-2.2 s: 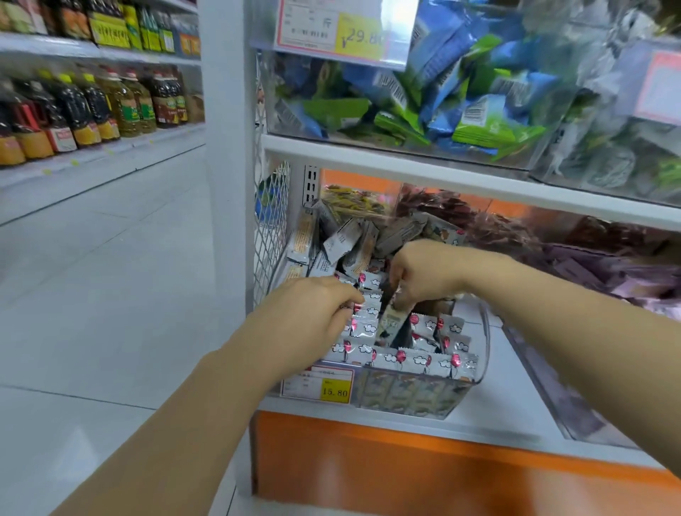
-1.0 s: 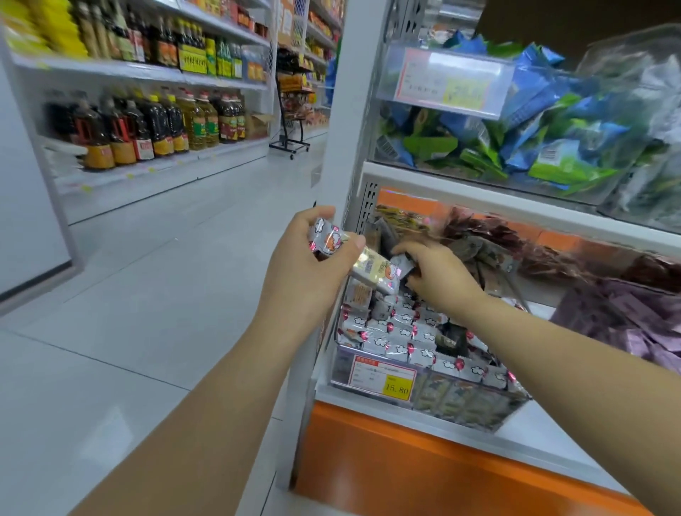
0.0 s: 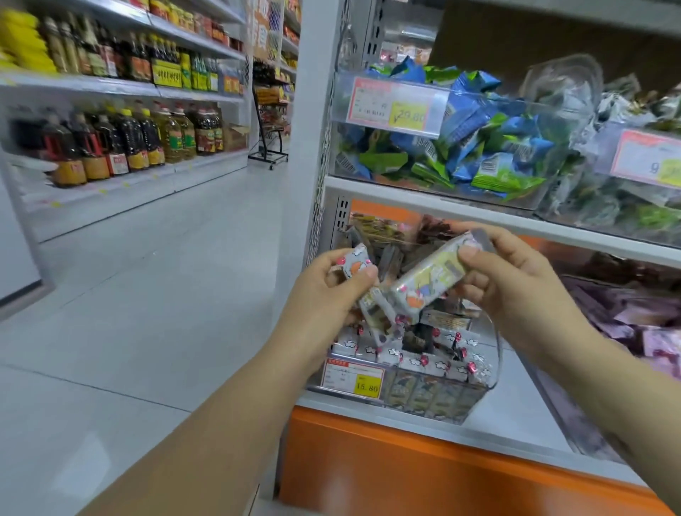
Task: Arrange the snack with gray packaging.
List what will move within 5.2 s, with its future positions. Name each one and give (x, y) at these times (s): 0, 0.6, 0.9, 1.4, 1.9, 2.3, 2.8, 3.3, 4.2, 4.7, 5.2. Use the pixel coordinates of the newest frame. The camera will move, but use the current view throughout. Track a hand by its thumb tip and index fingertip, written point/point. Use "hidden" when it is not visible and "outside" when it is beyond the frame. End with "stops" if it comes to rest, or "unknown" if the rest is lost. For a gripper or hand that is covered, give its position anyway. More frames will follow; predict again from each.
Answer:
gray snack packet: (370, 297) (351, 269) (368, 295) (396, 296) (434, 285) (433, 296) (422, 330) (419, 333) hidden hidden hidden
gray snack packet: (436, 275) (392, 298) (386, 285) (417, 303) (450, 288) (435, 310) (421, 342) (418, 343) hidden hidden hidden
gray snack packet: hidden hidden hidden hidden hidden (476, 288) (476, 288) (476, 288) (469, 294) (498, 304) (524, 317)
left hand: (376, 268)/(370, 251) (347, 254)/(352, 251) (354, 249)/(360, 252) (417, 287)/(404, 242) (452, 298)/(447, 245) (450, 307)/(446, 263) (429, 353)/(419, 324) (431, 354)/(420, 322) (473, 313)/(475, 290) (478, 322)/(496, 302) (504, 328)/(507, 308)
right hand: (456, 254)/(447, 236) (401, 295)/(413, 296) (410, 290)/(416, 300) (428, 326)/(409, 292) (475, 316)/(478, 275) (492, 334)/(494, 312) (489, 334)/(488, 307) (488, 334)/(487, 307) (502, 330)/(505, 310) (515, 316)/(510, 299) (519, 325)/(517, 302)

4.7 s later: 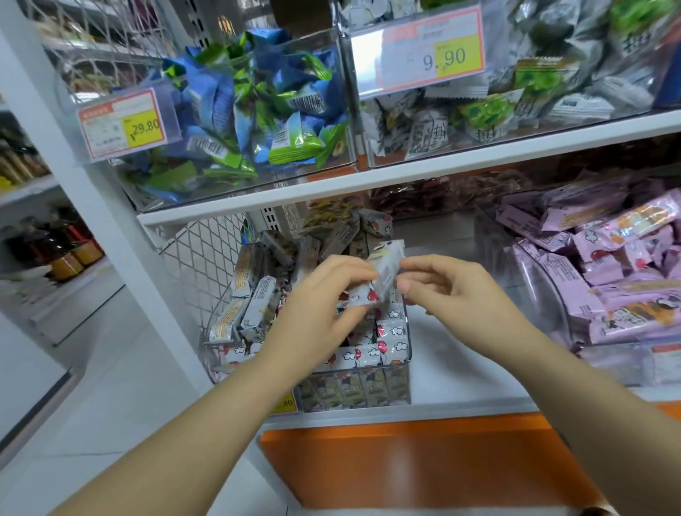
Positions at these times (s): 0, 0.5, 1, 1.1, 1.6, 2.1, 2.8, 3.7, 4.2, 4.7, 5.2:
gray snack packet: (378, 273) (398, 282) (390, 270) (385, 274) (378, 269) (333, 277) (317, 292) (316, 303) (312, 328) (326, 336) (323, 341)
left hand: (367, 299)/(376, 271) (379, 302)/(378, 277) (340, 279)/(347, 264) (331, 299)/(337, 284) (347, 332)/(346, 330) (331, 320)/(353, 311) (302, 321)/(312, 322) (305, 329)/(295, 332) (303, 329)/(294, 333) (304, 326)/(299, 331) (303, 324)/(305, 327)
right hand: (398, 280)/(393, 262) (398, 291)/(393, 265) (397, 271)/(398, 244) (393, 272)/(395, 241) (383, 268)/(388, 247) (324, 268)/(339, 258) (309, 288)/(319, 276) (308, 296)/(328, 283) (300, 325)/(318, 326) (322, 324)/(314, 326) (330, 305)/(329, 307)

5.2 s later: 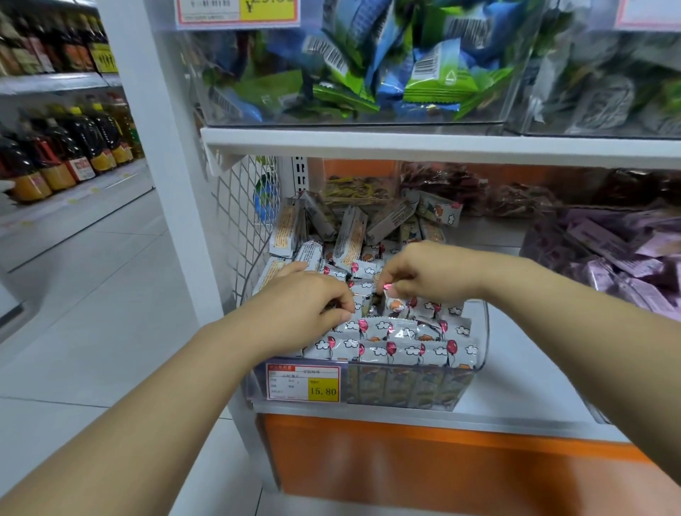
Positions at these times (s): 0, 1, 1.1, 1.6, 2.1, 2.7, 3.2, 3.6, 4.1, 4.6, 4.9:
gray snack packet: hidden hidden hidden (339, 258) (327, 267) (342, 235) (402, 262) (378, 281) (372, 310) hidden hidden
left hand: (354, 304)/(354, 308) (310, 292)/(317, 261) (308, 286)/(308, 266) (325, 299)/(314, 263) (314, 290)/(313, 258) (327, 259)/(337, 232) (354, 286)/(359, 274) (345, 286)/(338, 291) (348, 284)/(351, 282) (359, 280)/(371, 274) (385, 292)/(389, 281)
right hand: (383, 289)/(377, 291) (365, 282)/(352, 281) (361, 274)/(345, 269) (343, 263)/(329, 245) (320, 272)/(302, 262) (356, 220)/(351, 212) (395, 251)/(410, 226) (368, 284)/(374, 257) (367, 307)/(357, 307) (470, 269)/(450, 256) (470, 278)/(454, 264)

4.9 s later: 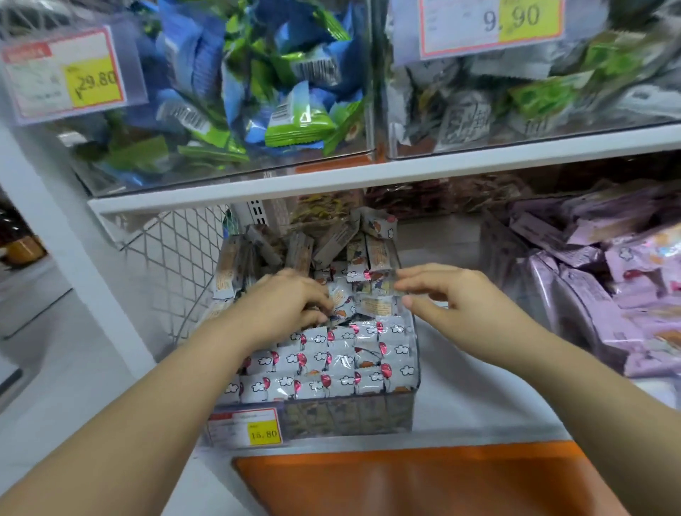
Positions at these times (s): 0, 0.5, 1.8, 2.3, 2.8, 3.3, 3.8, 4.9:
gray snack packet: (378, 306) (378, 306) (384, 299) (328, 285) (238, 324) hidden hidden hidden
gray snack packet: hidden hidden hidden hidden hidden (389, 288) (384, 290) (422, 274)
left hand: (331, 317)/(337, 304) (327, 300)/(333, 294) (408, 303)/(403, 295) (326, 286)/(338, 265) (262, 315)/(263, 310) (379, 295)/(388, 295) (377, 297)/(393, 294) (363, 305)/(375, 298)
right hand: (400, 295)/(387, 282) (400, 297)/(387, 286) (400, 298)/(383, 284) (401, 301)/(386, 289) (404, 304)/(387, 296) (398, 288)/(390, 275) (395, 277)/(385, 269) (412, 285)/(412, 263)

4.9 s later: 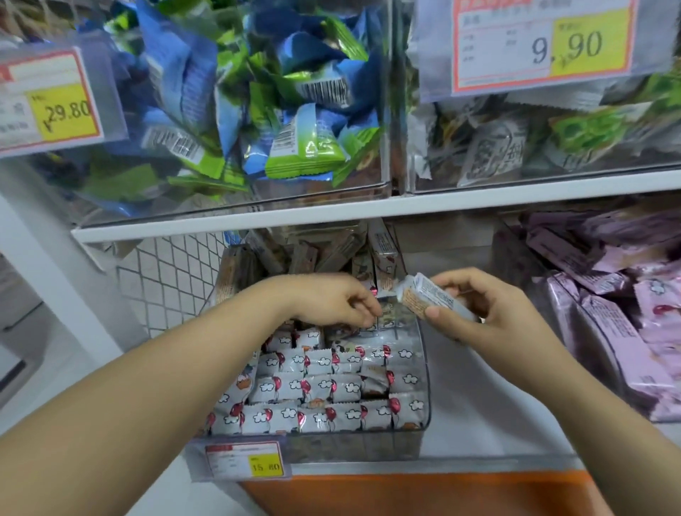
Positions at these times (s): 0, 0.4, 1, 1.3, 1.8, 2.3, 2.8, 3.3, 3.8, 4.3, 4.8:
gray snack packet: (434, 301) (429, 306) (431, 308) (429, 306) (446, 324) (459, 371) (459, 388) (436, 382) (441, 387) (486, 357) (438, 411)
gray snack packet: (385, 255) (385, 255) (363, 291) (368, 293) (368, 283) (354, 374) (333, 373) (341, 353) (357, 372) (432, 322) (390, 398)
gray snack packet: hidden hidden (363, 329) (366, 325) (363, 318) (348, 420) (340, 418) (359, 408) (378, 437) (328, 420) (328, 359)
left hand: (369, 326)/(382, 315) (353, 345)/(374, 340) (355, 329)/(351, 324) (373, 321)/(380, 296) (357, 303)/(369, 262) (348, 373)/(350, 354) (303, 376)/(326, 374) (315, 381)/(329, 356) (335, 411)/(355, 366) (327, 389)/(301, 327) (321, 382)/(306, 363)
right hand: (423, 313)/(424, 290) (429, 316)/(423, 287) (430, 321)/(421, 293) (421, 317)/(419, 295) (418, 305)/(431, 285) (420, 328)/(403, 292) (416, 345)/(406, 324) (414, 355)/(385, 329) (430, 427)/(382, 341) (477, 368)/(462, 283) (418, 419)/(393, 343)

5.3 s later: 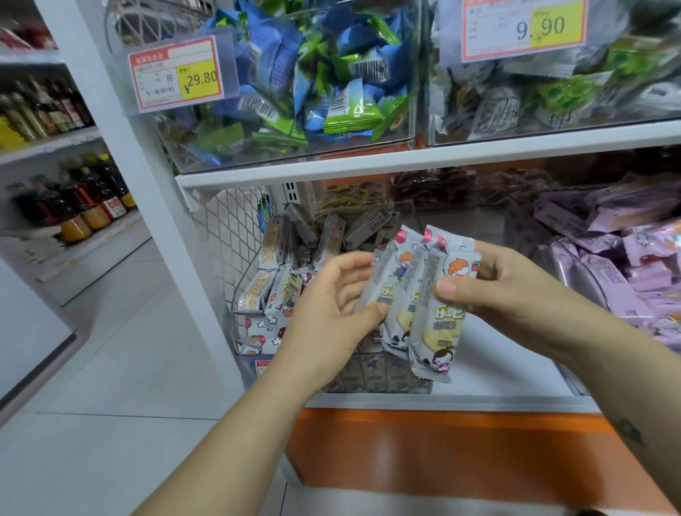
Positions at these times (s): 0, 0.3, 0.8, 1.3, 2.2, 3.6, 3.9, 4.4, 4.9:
gray snack packet: (444, 306) (468, 303) (532, 287) (477, 256) (473, 267) (486, 262) (485, 259) (483, 267) (491, 254)
gray snack packet: (413, 298) (446, 286) (517, 275) (488, 248) (481, 257) (498, 249) (496, 247) (493, 255) (497, 234)
gray snack packet: (387, 279) (423, 284) (499, 266) (470, 238) (464, 254) (479, 244) (479, 242) (473, 248) (483, 228)
gray snack packet: hidden hidden hidden (394, 245) (336, 231) hidden hidden hidden hidden
gray snack packet: hidden hidden hidden (417, 248) (417, 248) (411, 275) (403, 271) (320, 207) hidden
left hand: (387, 304)/(379, 258) (412, 294)/(417, 262) (443, 270)/(457, 243) (402, 252)/(403, 239) (332, 239)/(335, 206) (402, 292)/(405, 270) (398, 288)/(404, 267) (309, 227)/(301, 201) (383, 253)/(383, 213)
right hand: (442, 294)/(403, 259) (460, 296)/(421, 249) (529, 279)/(500, 246) (460, 248)/(463, 224) (455, 257)/(459, 229) (467, 254)/(471, 226) (477, 250)/(467, 225) (472, 260)/(462, 231) (474, 257)/(483, 211)

